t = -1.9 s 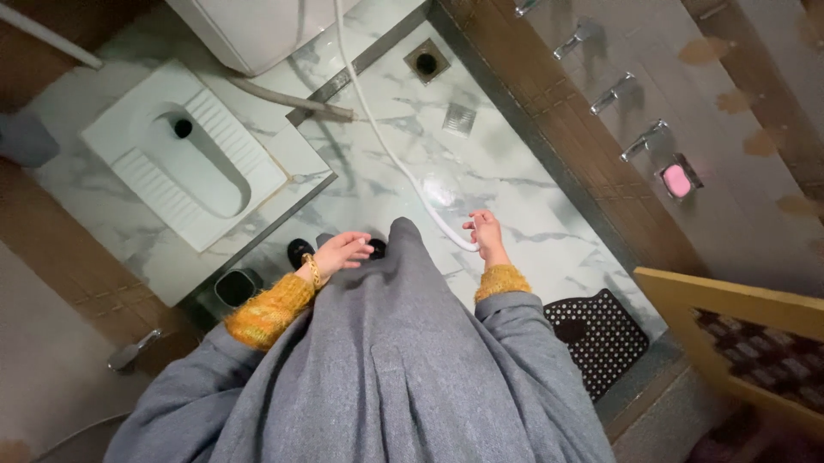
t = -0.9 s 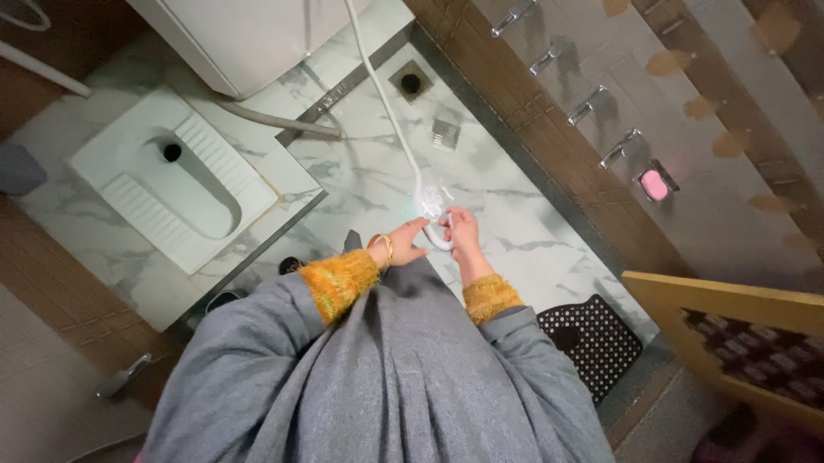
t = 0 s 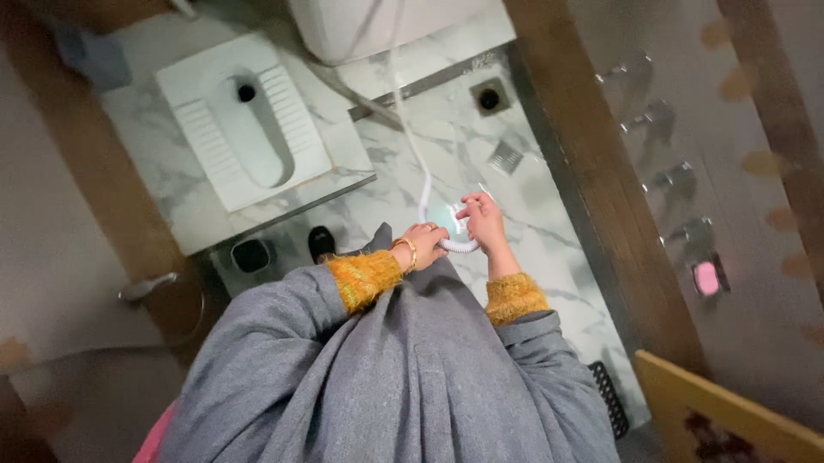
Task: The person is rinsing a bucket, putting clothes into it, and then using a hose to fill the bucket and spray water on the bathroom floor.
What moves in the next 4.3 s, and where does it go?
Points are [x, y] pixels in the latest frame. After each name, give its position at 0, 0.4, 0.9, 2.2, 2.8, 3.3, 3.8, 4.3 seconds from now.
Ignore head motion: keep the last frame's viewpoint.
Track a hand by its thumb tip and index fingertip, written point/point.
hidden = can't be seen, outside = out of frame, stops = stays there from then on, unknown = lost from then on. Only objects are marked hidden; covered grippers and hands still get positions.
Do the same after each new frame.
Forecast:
white corrugated hose: [412, 144] [418, 131] [334, 146] [302, 163] [432, 151] [461, 127] [486, 65] [475, 9]
left hand: [444, 253]/[445, 240] [413, 250]/[412, 239] [394, 248]/[392, 235] [367, 269]/[364, 256] [429, 282]/[441, 268] [502, 257]/[508, 238] [537, 206]/[545, 193] [564, 139]/[553, 138]
right hand: [472, 200]/[465, 198] [410, 197]/[406, 200] [384, 195]/[383, 199] [368, 211]/[363, 213] [477, 256]/[474, 257] [561, 255]/[553, 252] [592, 191]/[585, 188] [605, 129]/[600, 131]

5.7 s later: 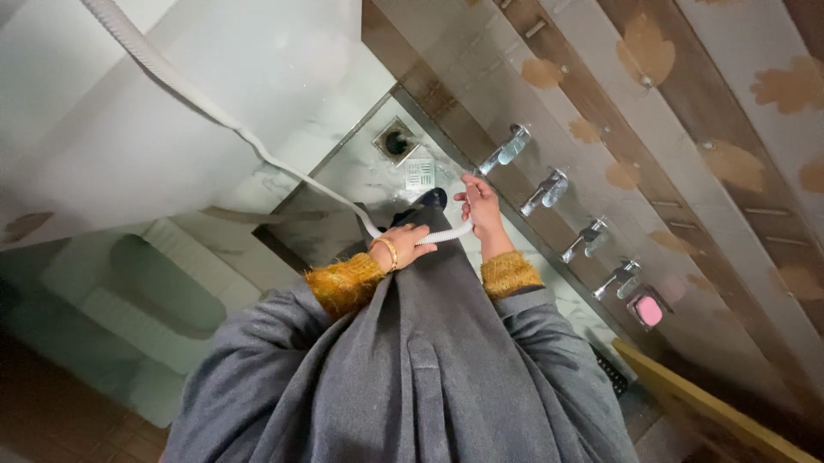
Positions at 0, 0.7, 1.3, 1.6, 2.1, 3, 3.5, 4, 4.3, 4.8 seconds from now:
white corrugated hose: [290, 171] [285, 172] [277, 180] [274, 178] [274, 176] [304, 186] [332, 201] [284, 202] [261, 173] [232, 66]
left hand: [436, 248]/[429, 233] [433, 241]/[426, 223] [429, 241]/[420, 226] [426, 238]/[416, 226] [426, 234]/[418, 217] [449, 281]/[443, 269] [464, 313]/[461, 296] [442, 290]/[439, 272] [410, 249]/[407, 234] [405, 160]/[405, 132]
right hand: [469, 182]/[463, 177] [458, 175]/[463, 157] [451, 172]/[456, 154] [448, 169]/[451, 150] [445, 164]/[447, 144] [482, 232]/[485, 226] [493, 260]/[495, 250] [482, 207]/[476, 207] [473, 159]/[461, 163] [464, 105]/[490, 86]

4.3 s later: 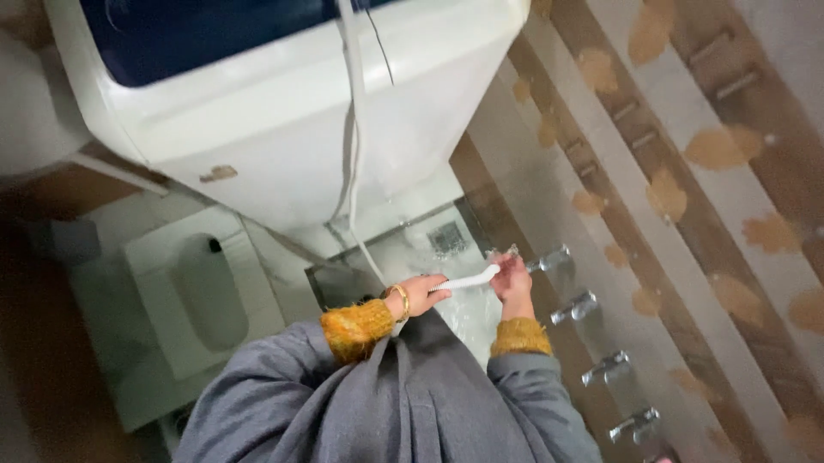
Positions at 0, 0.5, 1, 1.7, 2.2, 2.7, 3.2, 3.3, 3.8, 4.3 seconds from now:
white corrugated hose: [354, 206] [370, 132] [378, 138] [364, 145] [361, 66] [495, 15] outside outside outside outside
left hand: [451, 295]/[451, 287] [468, 226]/[474, 208] outside outside [396, 117]/[398, 113] outside outside outside outside outside
right hand: [517, 256]/[506, 256] [522, 207]/[545, 201] [520, 152]/[543, 135] [514, 132]/[533, 106] [509, 103]/[521, 84] [462, 91]/[467, 84] [463, 37]/[484, 26] [493, 4]/outside outside outside

